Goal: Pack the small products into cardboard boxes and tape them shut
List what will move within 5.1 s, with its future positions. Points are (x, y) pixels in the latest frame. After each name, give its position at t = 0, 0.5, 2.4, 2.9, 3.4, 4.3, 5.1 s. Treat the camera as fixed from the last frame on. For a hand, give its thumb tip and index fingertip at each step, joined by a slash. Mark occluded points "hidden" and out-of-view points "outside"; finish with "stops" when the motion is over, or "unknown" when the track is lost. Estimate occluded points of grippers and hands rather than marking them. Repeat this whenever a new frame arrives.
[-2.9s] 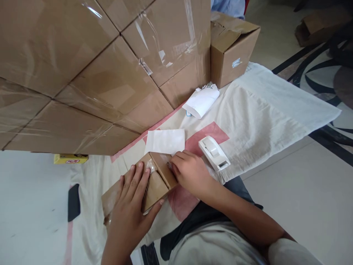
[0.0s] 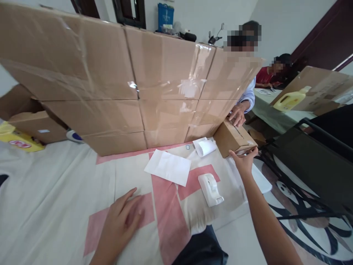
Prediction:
cardboard box with torn seam and small label: (235, 141) (229, 134) (232, 131) stops
cardboard box with exposed corrugated patch: (36, 119) (36, 119) (145, 192) (155, 188) (171, 223) (155, 226) (160, 226)
small yellow product carton: (19, 138) (19, 138) (149, 222) (148, 218) (145, 213) (160, 205) (160, 205)
left hand: (137, 211)/(139, 198) (55, 226)/(58, 212) (162, 214)/(163, 216) unknown
right hand: (228, 150)/(253, 144) (211, 147)/(218, 142) (178, 203)/(173, 210) (180, 205)/(180, 197) (204, 226)/(192, 206) (200, 218)/(179, 201) (201, 197)/(183, 193)

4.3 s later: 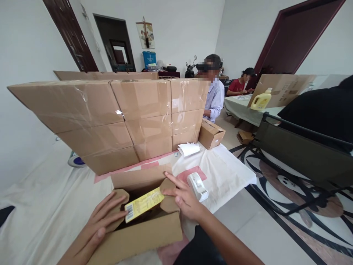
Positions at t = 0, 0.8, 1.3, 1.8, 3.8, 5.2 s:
cardboard box with exposed corrugated patch: (142, 215) (147, 216) (148, 211) (149, 207) (91, 207) (154, 194)
left hand: (106, 227)/(126, 210) (122, 238)/(128, 219) (104, 230)/(127, 215) (96, 228)/(126, 214) outside (136, 207)/(147, 188)
right hand: (176, 198)/(162, 191) (180, 185)/(166, 186) (179, 185)/(165, 183) (180, 184)/(167, 183) (160, 206)/(152, 199) (179, 176)/(167, 175)

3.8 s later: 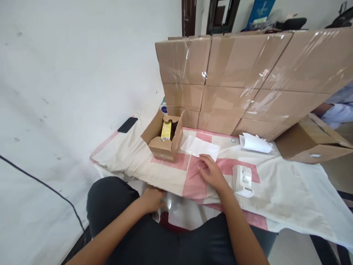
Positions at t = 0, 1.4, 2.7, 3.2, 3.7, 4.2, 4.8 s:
cardboard box with exposed corrugated patch: (164, 137) (202, 157) (197, 150) stops
white tape dispenser: (243, 181) (243, 181) (243, 181) (243, 173) (243, 174) (243, 176) (248, 185)
left hand: (169, 196)/(167, 193) (187, 154)/(198, 147) (235, 206)/(253, 210) (241, 191)/(256, 189) (241, 190)/(253, 182) (242, 190)/(254, 184) (242, 201)/(253, 174)
right hand: (200, 167)/(197, 159) (231, 156)/(220, 148) (252, 178)/(256, 191) (243, 179)/(257, 193) (247, 182)/(255, 193) (249, 185)/(258, 202) (247, 192)/(253, 208)

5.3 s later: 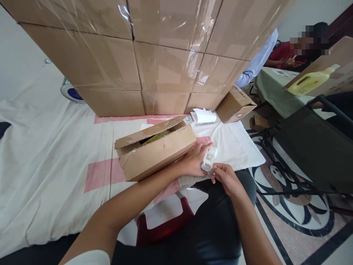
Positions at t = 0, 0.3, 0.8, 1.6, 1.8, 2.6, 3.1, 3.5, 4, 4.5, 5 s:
white tape dispenser: (208, 159) (208, 159) (206, 152) (207, 138) stops
left hand: (207, 175)/(213, 144) (208, 176)/(215, 148) (214, 167)/(210, 139) (211, 149)/(208, 127) (211, 150)/(207, 127) stops
right hand: (211, 169)/(216, 176) (209, 168)/(213, 173) (213, 159)/(218, 167) (212, 144)/(222, 154) (211, 146)/(222, 156) (214, 151)/(220, 158) (215, 148)/(220, 156) (212, 150)/(216, 158) (210, 150)/(214, 159) (208, 150)/(214, 159) (211, 151)/(215, 160)

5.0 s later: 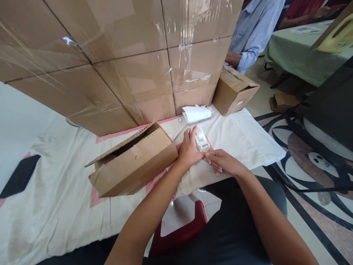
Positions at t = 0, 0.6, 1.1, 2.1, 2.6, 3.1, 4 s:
cardboard box with exposed corrugated patch: (133, 160) (133, 160) (133, 160) (133, 160) (133, 160) (131, 165) (136, 169)
strip of clear tape: (206, 153) (202, 151) (154, 212) (110, 237) (112, 207) (69, 161) (106, 172)
left hand: (207, 153)/(196, 126) (205, 151)/(203, 134) (149, 225)/(152, 217) (84, 252)/(99, 248) (98, 219)/(90, 216) (64, 172)/(69, 158) (93, 182)/(109, 167)
right hand: (203, 154)/(211, 163) (201, 152)/(208, 165) (155, 215)/(163, 224) (120, 234)/(135, 230) (121, 227)/(145, 202) (123, 169)/(120, 140) (121, 197)/(116, 161)

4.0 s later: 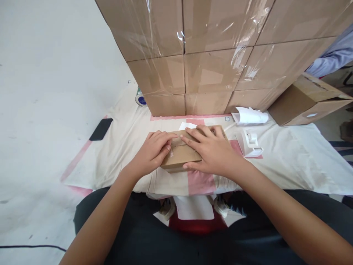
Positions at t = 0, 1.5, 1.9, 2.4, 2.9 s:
cardboard box with exposed corrugated patch: (190, 149) (171, 154) (161, 158) stops
flat white paper sheet: (188, 127) (188, 127) (188, 127) (205, 130) (211, 140)
strip of clear tape: (176, 141) (176, 146) (167, 150) (170, 149) (170, 148)
left hand: (169, 145)/(180, 138) (151, 136)/(154, 127) (144, 137)/(147, 134) (145, 141)/(147, 135) (147, 140)/(148, 135)
right hand: (183, 165)/(182, 136) (200, 184)/(206, 138) (211, 149)/(215, 127) (221, 130)/(219, 131) (230, 137)/(230, 128)

